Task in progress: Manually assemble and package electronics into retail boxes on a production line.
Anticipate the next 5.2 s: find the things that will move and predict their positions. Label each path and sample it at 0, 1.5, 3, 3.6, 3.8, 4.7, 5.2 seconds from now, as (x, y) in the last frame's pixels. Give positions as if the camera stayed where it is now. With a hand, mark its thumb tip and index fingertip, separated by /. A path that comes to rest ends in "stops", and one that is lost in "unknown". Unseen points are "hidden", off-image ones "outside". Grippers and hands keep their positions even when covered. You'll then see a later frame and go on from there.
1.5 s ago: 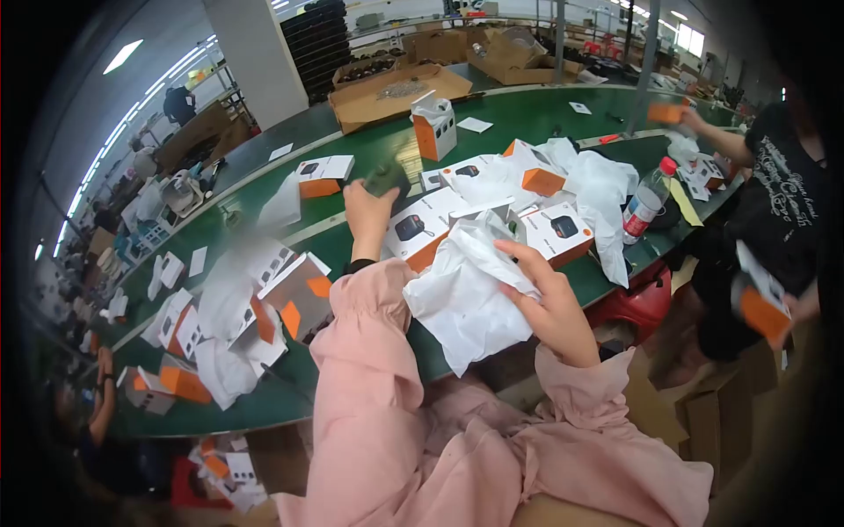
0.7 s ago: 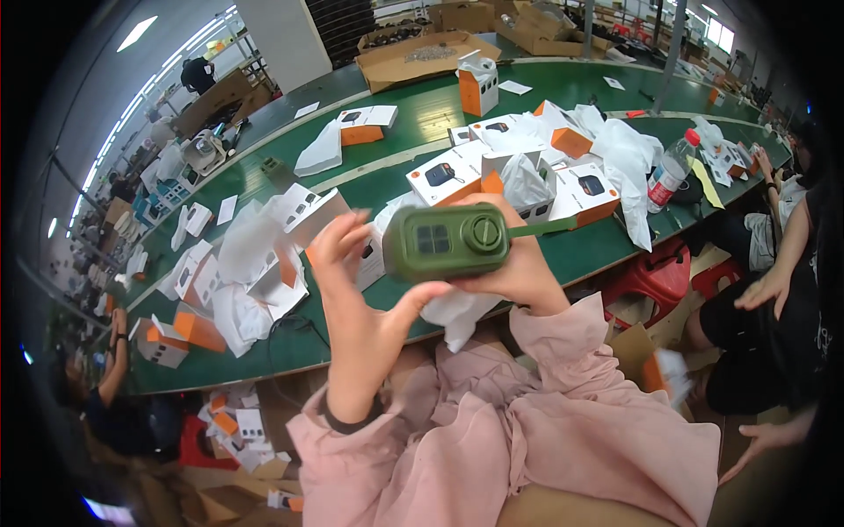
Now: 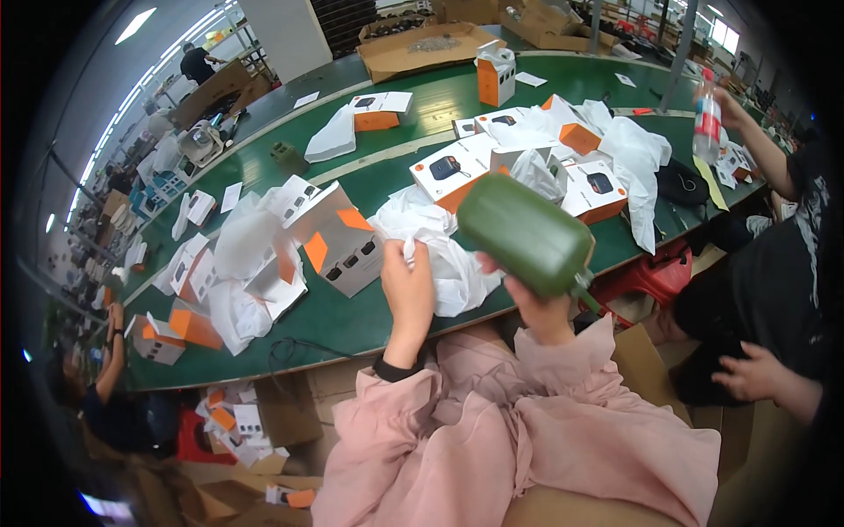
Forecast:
green portable speaker: (525, 235) (479, 315) (420, 273) (432, 259) (432, 264) (378, 257) hidden
white protective bag: (451, 274) (452, 283) (439, 293) (426, 276) (435, 278) (340, 265) (365, 319)
white and orange retail box: (339, 241) (339, 241) (339, 241) (339, 241) (339, 241) (317, 298) (351, 295)
left hand: (419, 244)/(416, 250) (433, 302)/(428, 291) (418, 305)/(395, 272) (386, 294)/(380, 287) (398, 287)/(369, 258) (315, 279)/(319, 258) (370, 337)/(330, 291)
right hand: (503, 272)/(519, 235) (494, 325)/(490, 290) (472, 268)/(467, 262) (465, 263)/(465, 241) (443, 310)/(433, 243) (367, 282)/(359, 226) (397, 339)/(363, 300)

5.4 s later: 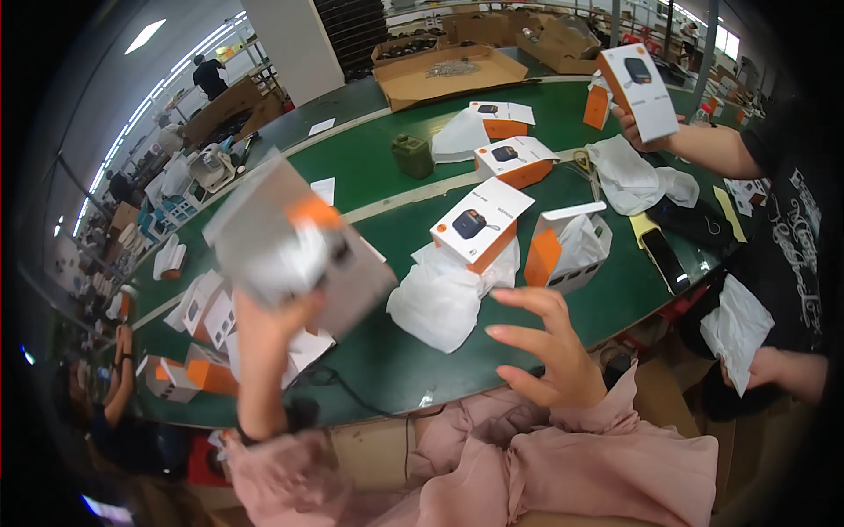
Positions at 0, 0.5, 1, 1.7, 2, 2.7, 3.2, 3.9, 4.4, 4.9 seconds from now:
white protective bag: (287, 263) (339, 188) (367, 152) (367, 152) (367, 152) hidden hidden hidden hidden hidden
white and orange retail box: (306, 253) (379, 143) (536, 139) stops
green portable speaker: (411, 155) (411, 155) (424, 141) (652, 171) (684, 296) (716, 236) (688, 387) (689, 318) (714, 367) hidden
white and orange retail box: (502, 120) (502, 120) (502, 120) (502, 120) (502, 120) (532, 26) (445, 157) (462, 65) (605, 210) (699, 426)
white protective bag: (458, 137) (458, 137) (458, 137) (458, 137) (464, 112) (491, 49) (327, 218) (418, 80) (520, 217) (620, 435)
left hand: (325, 297)/(290, 246) (365, 152)/(314, 162) (429, 161)/(415, 122) (543, 110)/(550, 86) (468, 110)/(469, 101) (521, 59)/(506, 3) (390, 279)/(368, 93) (461, 71)/(487, 59) unknown
right hand: (502, 378)/(493, 331) (702, 314)/(698, 317) (711, 196)/(702, 192) (605, 187)/(667, 128) (708, 365)/(743, 300) (703, 252)/(754, 201) (676, 463)/(731, 327) (669, 358)/(735, 284) (729, 415)/(757, 334) unknown

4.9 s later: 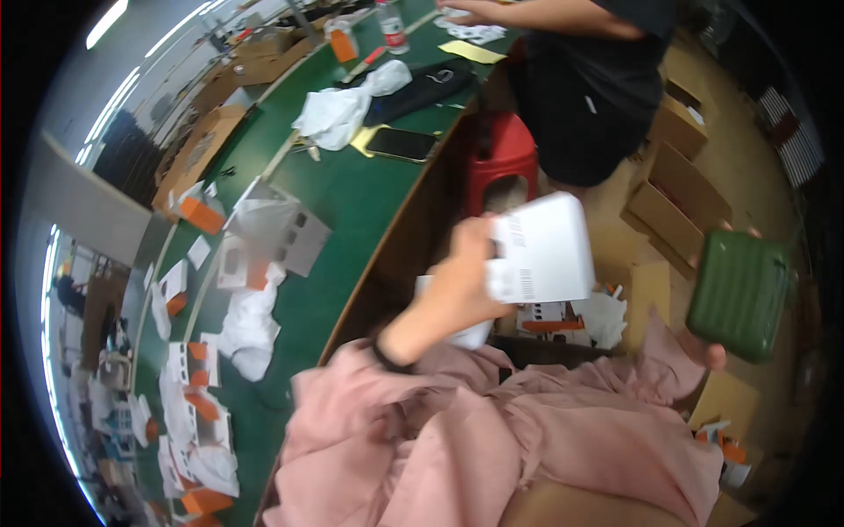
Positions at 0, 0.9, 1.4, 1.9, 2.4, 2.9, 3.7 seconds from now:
green portable speaker: (738, 295) (367, 249) (424, 232) (676, 311) (373, 289) (243, 299) (481, 277)
white protective bag: (455, 323) hidden hidden hidden hidden hidden (418, 370)
white and orange box with blue speaker picture: (244, 261) (249, 265) (222, 312) (423, 301) (134, 288) (134, 260) hidden
left hand: (516, 299)/(495, 218) (257, 278)/(210, 267) (246, 316)/(172, 297) (451, 337)/(385, 258) (129, 318)/(120, 277) (154, 315)/(104, 280) (412, 324)/(414, 296)
right hand: (720, 349)/(776, 257) (446, 321)/(415, 139) (469, 312)/(473, 134) (691, 348)/(719, 211) (504, 396)/(500, 217) (320, 252)/(271, 106) (495, 223)/(434, 200)

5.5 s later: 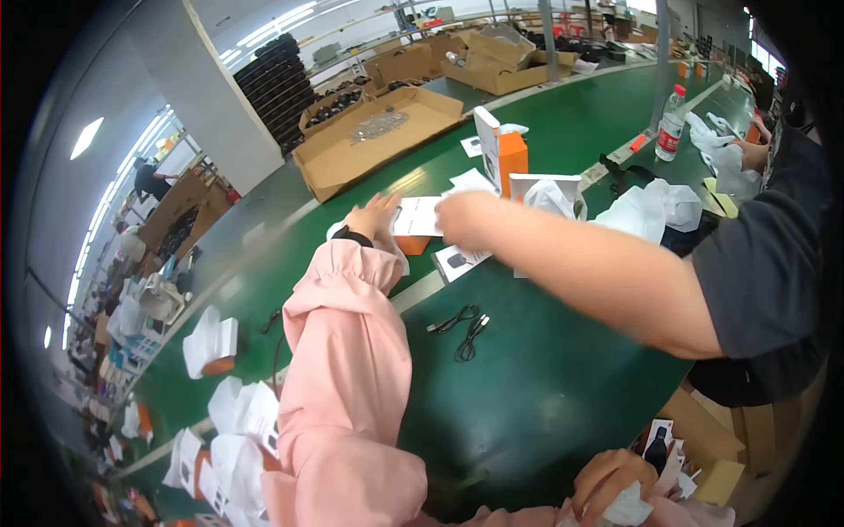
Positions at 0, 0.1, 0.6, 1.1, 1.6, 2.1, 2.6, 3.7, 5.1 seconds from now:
green portable speaker: hidden hidden (412, 491) (412, 491) (412, 491) (412, 491) (412, 491) (412, 491) (372, 497)
white protective bag: (625, 505) (623, 499) (582, 479) outside outside outside outside outside outside
white and orange retail box: (414, 224) (422, 220) (337, 317) (343, 418) (461, 425) (478, 424) stops
white protective bag: (385, 242) (396, 243) (286, 314) (296, 380) (268, 448) (345, 477) (338, 456) stops
left hand: (386, 249)/(394, 189) (403, 244)/(406, 182) (336, 348)/(283, 230) (357, 425)/(307, 327) (231, 433)/(227, 412) (335, 474)/(320, 446) outside outside outside/(352, 471)
right hand: outside/(588, 524) (616, 522)/(595, 514) (578, 449)/(577, 441) (410, 502)/(399, 507) (508, 483)/(503, 488) (519, 438)/(520, 421) outside (426, 508)/(398, 485) outside/(449, 516)

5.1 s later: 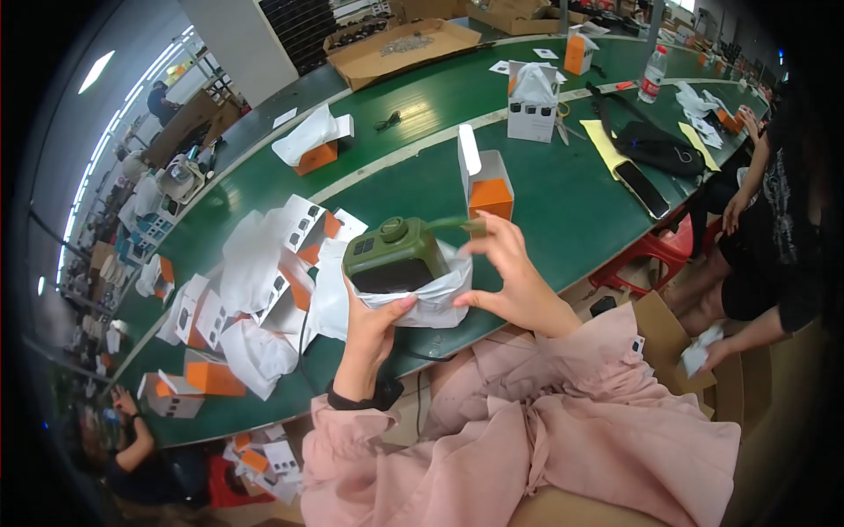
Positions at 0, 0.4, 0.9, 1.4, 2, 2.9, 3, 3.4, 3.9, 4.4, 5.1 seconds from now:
green portable speaker: (394, 260) (437, 275) (454, 276) (502, 231) (557, 177) hidden hidden hidden hidden hidden hidden
white protective bag: (425, 298) (454, 289) (454, 284) (594, 193) (536, 162) (470, 41) (395, 26) (292, 124) (362, 86) stops
white and orange retail box: (487, 183) (487, 183) (487, 183) (487, 183) (495, 223) (449, 101) (386, 77) (302, 145) (366, 108) stops
white and orange retail box: (323, 146) (323, 146) (323, 146) (323, 146) (323, 146) (323, 146) (323, 146) (323, 146) (431, 69) (487, 87) (517, 235)
white protective bag: (306, 134) (306, 134) (306, 134) (306, 134) (306, 134) (306, 134) (306, 134) (306, 134) (384, 112) (437, 78) (486, 230)
left hand: (420, 301)/(375, 247) (436, 317)/(407, 248) (402, 278)/(401, 275) (513, 203)/(488, 168) (475, 238)/(462, 195) (416, 145)/(367, 106) (357, 111)/(321, 91) (300, 172)/(270, 149) (386, 136)/(387, 95) (446, 127)/(476, 51) (455, 244)/(497, 182)
right hand: (463, 299)/(469, 251) (488, 269)/(483, 265) (481, 300)/(484, 235) (593, 229)/(602, 181) (542, 199)/(539, 146) (568, 194)/(572, 151) (576, 201)/(577, 162) (559, 202)/(550, 180) (556, 211)/(543, 201) (540, 157)/(520, 114) (500, 227)/(484, 200)

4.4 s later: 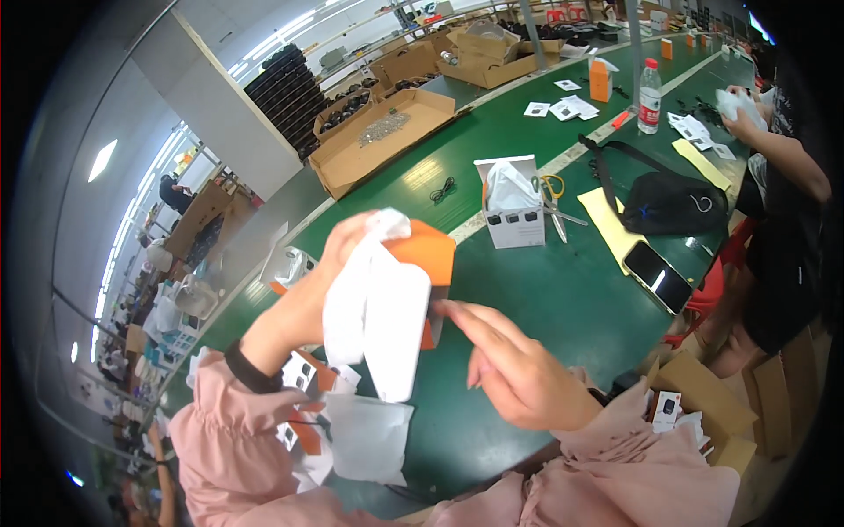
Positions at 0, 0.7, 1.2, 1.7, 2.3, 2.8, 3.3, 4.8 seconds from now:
white and orange retail box: (409, 290) (484, 415) (388, 404) (411, 416) (431, 436) (445, 443) (454, 435) (499, 316)
white protective bag: (353, 283) (445, 417) (348, 359) (367, 387) (404, 425) (438, 362) (215, 450) hidden
white paper leaflet: hidden hidden (548, 404) (492, 354) (382, 290) stops
left hand: (386, 324)/(396, 220) (419, 433)/(446, 389) (408, 419)/(382, 359) (387, 384)/(387, 363) (428, 468)/(437, 424) (420, 411)/(421, 399) (204, 497)/(192, 484) (362, 209)/(347, 217)
right hand: (488, 362)/(455, 319) (463, 416)/(446, 386) (543, 343)/(528, 354) (501, 318)/(501, 310) (419, 426)/(388, 404) (463, 408)/(440, 415) (482, 397)/(448, 366) (537, 319)/(559, 247)

